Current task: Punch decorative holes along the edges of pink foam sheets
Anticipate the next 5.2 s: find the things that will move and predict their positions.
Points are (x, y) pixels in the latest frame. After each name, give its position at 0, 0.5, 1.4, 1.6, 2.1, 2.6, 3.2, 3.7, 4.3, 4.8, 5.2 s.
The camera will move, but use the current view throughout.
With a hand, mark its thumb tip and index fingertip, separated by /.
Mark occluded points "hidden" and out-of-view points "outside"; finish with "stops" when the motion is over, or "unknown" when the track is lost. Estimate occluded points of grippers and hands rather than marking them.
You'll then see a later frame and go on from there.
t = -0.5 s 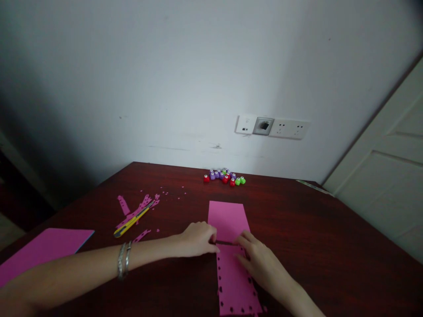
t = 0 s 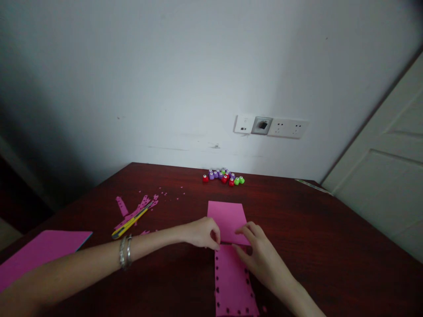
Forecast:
pink foam sheet with punched edges: (233, 281) (234, 248) (230, 249) (230, 249) (232, 250) (235, 257) (235, 243) (234, 254) (233, 247) (233, 252) (233, 246)
left hand: (219, 249)/(219, 249) (228, 222)/(227, 222) (230, 225)/(230, 226) (229, 226)/(230, 226) (230, 226)/(230, 228) (228, 223)/(228, 231) (233, 223)/(232, 224) stops
right hand: (239, 248)/(234, 238) (229, 222)/(230, 231) (232, 221)/(228, 230) (232, 221)/(228, 230) (231, 223)/(226, 230) (233, 223)/(229, 231) (234, 223)/(231, 228) (233, 226)/(230, 233) (234, 224)/(231, 229) (234, 222)/(234, 230) (235, 223)/(236, 229)

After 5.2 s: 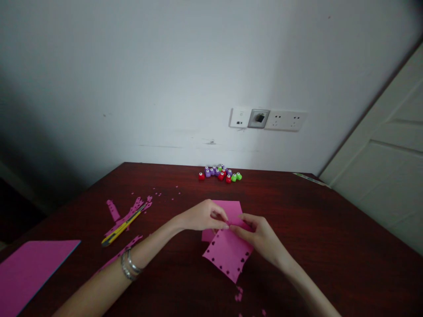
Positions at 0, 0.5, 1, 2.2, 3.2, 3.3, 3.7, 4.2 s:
pink foam sheet with punched edges: (230, 250) (233, 257) (231, 251) (234, 246) (241, 224) (241, 224) (244, 220) (243, 215)
left hand: (229, 229)/(229, 229) (229, 231)/(228, 232) (231, 229)/(228, 229) (225, 230)/(228, 228) (231, 219)/(228, 221) (230, 218)/(228, 220) (229, 216)/(229, 216) (229, 216)/(227, 220)
right hand: (231, 226)/(233, 232) (230, 228)/(236, 237) (231, 226)/(233, 232) (233, 224)/(233, 223) (237, 215)/(237, 218) (238, 215)/(238, 217) (241, 212)/(241, 213) (238, 215)/(238, 212)

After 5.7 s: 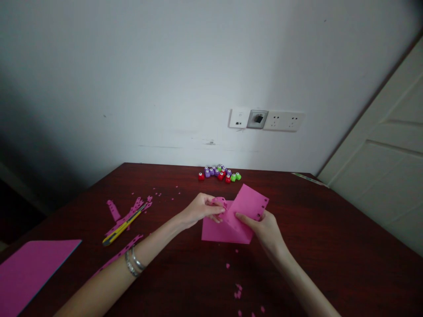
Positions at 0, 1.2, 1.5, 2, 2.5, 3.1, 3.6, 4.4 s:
pink foam sheet with punched edges: (246, 212) (258, 204) (248, 207) (232, 220) (223, 232) (223, 237) stops
punched pink foam strip: (220, 203) (208, 195) (157, 205) hidden hidden hidden hidden hidden
left hand: (228, 212)/(225, 213) (215, 204)/(213, 207) (151, 213)/(148, 212) (185, 197)/(186, 193) (234, 209)/(233, 208) (236, 219)/(234, 224) stops
right hand: (238, 214)/(240, 211) (245, 209)/(248, 209) (244, 208)/(243, 209) (232, 219)/(230, 218) (238, 211)/(235, 216) (236, 214)/(237, 226) (236, 214)/(234, 222) (236, 213)/(234, 220)

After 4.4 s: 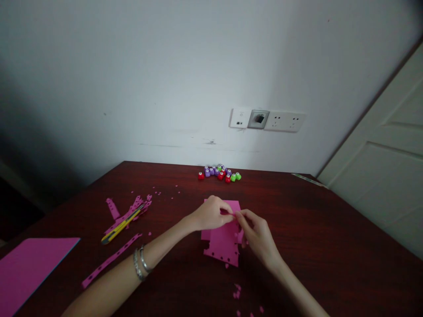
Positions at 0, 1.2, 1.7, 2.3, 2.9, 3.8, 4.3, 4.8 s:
pink foam sheet with punched edges: (224, 238) (231, 236) (232, 232) (231, 230) (230, 208) (232, 239) (239, 237) (240, 237)
left hand: (234, 216)/(232, 223) (235, 216)/(231, 221) (236, 221)/(219, 218) (234, 217)/(220, 219) (225, 195)/(223, 190) (228, 215)/(227, 217) (230, 213)/(229, 215) (232, 219)/(231, 220)
right hand: (236, 213)/(234, 220) (239, 213)/(238, 222) (238, 214)/(241, 227) (238, 212)/(238, 225) (240, 215)/(241, 219) (238, 217)/(238, 219) (235, 218)/(235, 211) (235, 218)/(235, 211)

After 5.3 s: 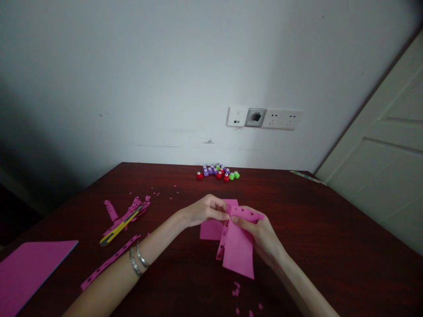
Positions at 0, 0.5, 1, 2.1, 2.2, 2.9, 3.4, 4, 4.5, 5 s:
pink foam sheet with punched edges: (241, 240) (242, 226) (241, 230) (244, 223) (243, 223) (241, 223) (243, 215) (241, 221) (241, 220) (242, 211)
right hand: (234, 218)/(233, 211) (234, 216)/(234, 211) (233, 221)/(231, 215) (234, 217)/(235, 211) (234, 217)/(235, 210) (234, 217)/(235, 206) (234, 215)/(237, 204) (234, 219)/(232, 209) (235, 217)/(234, 207) (236, 215)/(240, 201)

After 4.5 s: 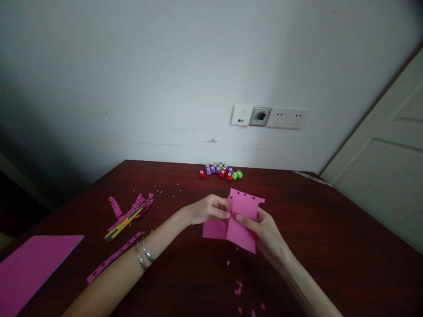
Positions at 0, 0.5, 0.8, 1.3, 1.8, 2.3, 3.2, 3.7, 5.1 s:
pink foam sheet with punched edges: (243, 219) (245, 211) (246, 209) (244, 214) (241, 218) (236, 239) (237, 236) (233, 229) (240, 222)
short punched pink foam strip: (228, 216) (228, 217) (226, 216) (228, 219) (196, 211) hidden hidden hidden hidden
left hand: (231, 218)/(230, 216) (233, 219)/(232, 219) (232, 218)/(231, 218) (231, 221)/(231, 220) (201, 214)/(205, 213) (229, 212)/(227, 213) (220, 217)/(218, 218) (219, 206)/(218, 208) (225, 210)/(223, 211)
right hand: (238, 217)/(236, 206) (238, 214)/(243, 201) (236, 216)/(241, 202) (237, 219)/(239, 205) (238, 219)/(234, 209) (235, 241)/(230, 223) (221, 218)/(224, 227) (222, 218)/(219, 217) (226, 215)/(224, 217)

